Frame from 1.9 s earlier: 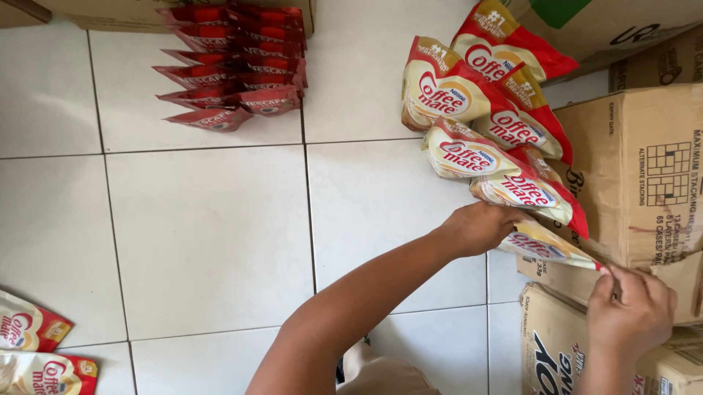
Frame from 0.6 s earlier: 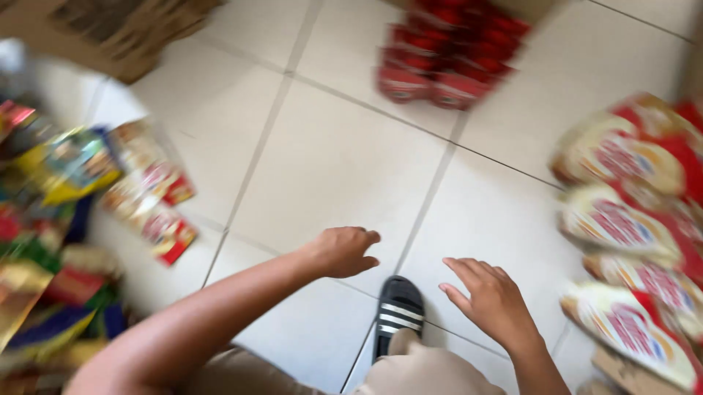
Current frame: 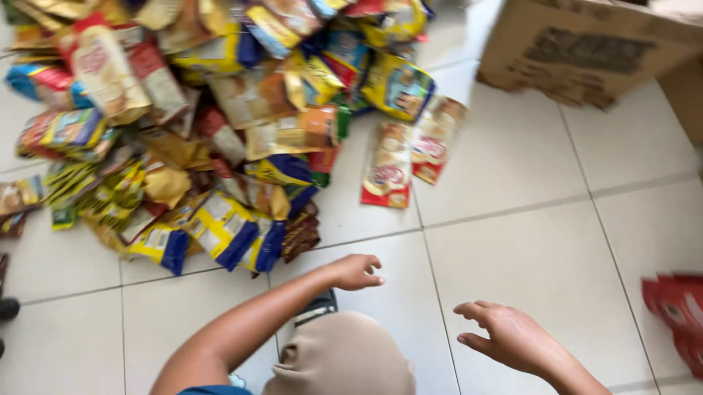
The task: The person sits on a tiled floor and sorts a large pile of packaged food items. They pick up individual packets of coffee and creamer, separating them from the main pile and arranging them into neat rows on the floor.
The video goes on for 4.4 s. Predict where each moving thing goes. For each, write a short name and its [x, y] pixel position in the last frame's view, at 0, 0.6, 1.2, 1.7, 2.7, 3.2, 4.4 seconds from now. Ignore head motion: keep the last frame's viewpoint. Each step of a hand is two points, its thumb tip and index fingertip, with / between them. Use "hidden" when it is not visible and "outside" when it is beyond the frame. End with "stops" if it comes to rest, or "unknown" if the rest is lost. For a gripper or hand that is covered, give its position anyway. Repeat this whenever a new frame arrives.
small Coffee mate pouch with gold back: [291, 134] [291, 134] [281, 153] [303, 173] [369, 200] [426, 228] [548, 294]
small cream and red Coffee mate pouch: [388, 165] [388, 165] [388, 165] [388, 165] [389, 150] [381, 152] [512, 248]
left hand: [383, 280]/[379, 264] [263, 177]/[226, 144] [265, 173]/[235, 141] [251, 168]/[245, 157] [378, 168]/[386, 166] [397, 185]/[393, 185] [515, 233]/[513, 238]
right hand: [459, 337]/[455, 309] [291, 183]/[278, 132] [293, 163]/[273, 126] [317, 197]/[317, 173] [385, 204]/[385, 201] [446, 243]/[446, 236] [564, 319]/[571, 315]

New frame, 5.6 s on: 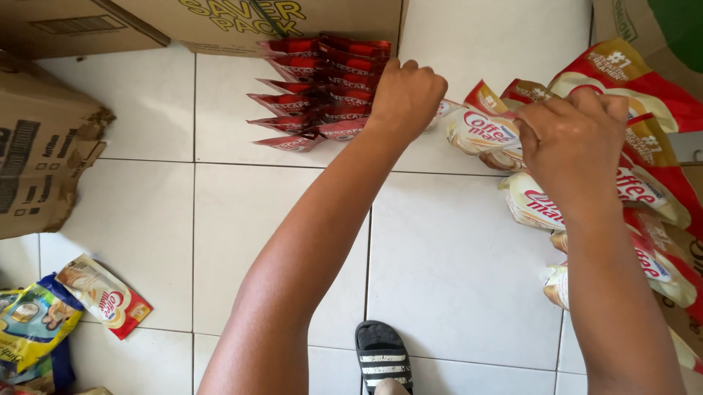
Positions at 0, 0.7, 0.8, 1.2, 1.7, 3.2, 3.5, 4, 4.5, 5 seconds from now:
small Coffee mate pouch with gold back: [489, 127] [492, 106] [488, 106] [480, 109] [499, 115] stops
small cream and red Coffee mate pouch: [103, 296] [103, 296] [103, 296] [103, 296] [103, 296] [103, 296] [130, 306] [263, 310] [293, 300] [242, 328]
small Coffee mate pouch with gold back: hidden hidden hidden hidden hidden outside outside outside [221, 380] outside
left hand: [422, 93]/[423, 99] [437, 76]/[446, 77] [442, 76]/[449, 76] [446, 72]/[453, 70] [378, 115]/[382, 104] outside outside outside [177, 377]/[172, 370] outside
right hand: [524, 117]/[526, 125] [533, 114]/[531, 111] [530, 112]/[527, 110] [515, 116]/[521, 117] [513, 160]/[509, 152] [115, 387]/[75, 363] [160, 380]/[126, 366] [290, 358]/[257, 350] [309, 334]/[318, 313] [232, 360]/[227, 350]

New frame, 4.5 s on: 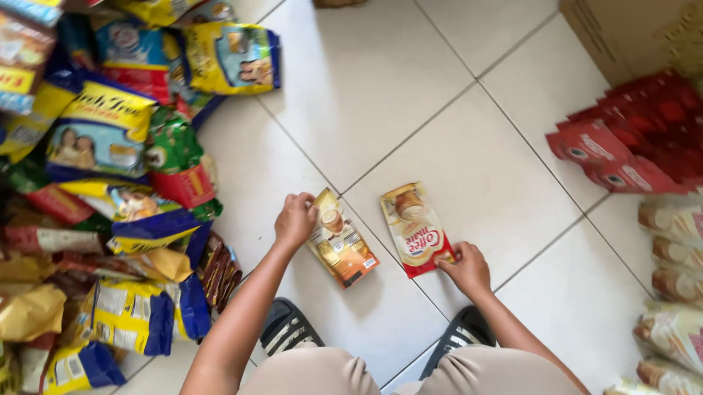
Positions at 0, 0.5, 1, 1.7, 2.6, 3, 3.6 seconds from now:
small cream and red Coffee mate pouch: [416, 228] [476, 220] [547, 210] [584, 218] outside outside outside
small Coffee mate pouch with gold back: [338, 238] [405, 216] [464, 158] [523, 157] outside outside outside
left hand: [316, 206]/[310, 198] [393, 226]/[401, 223] [452, 177]/[451, 162] [504, 151]/[508, 159] outside outside outside
right hand: [436, 263]/[454, 254] [514, 238]/[518, 229] [565, 232]/[580, 214] [627, 236]/[635, 234] outside outside outside

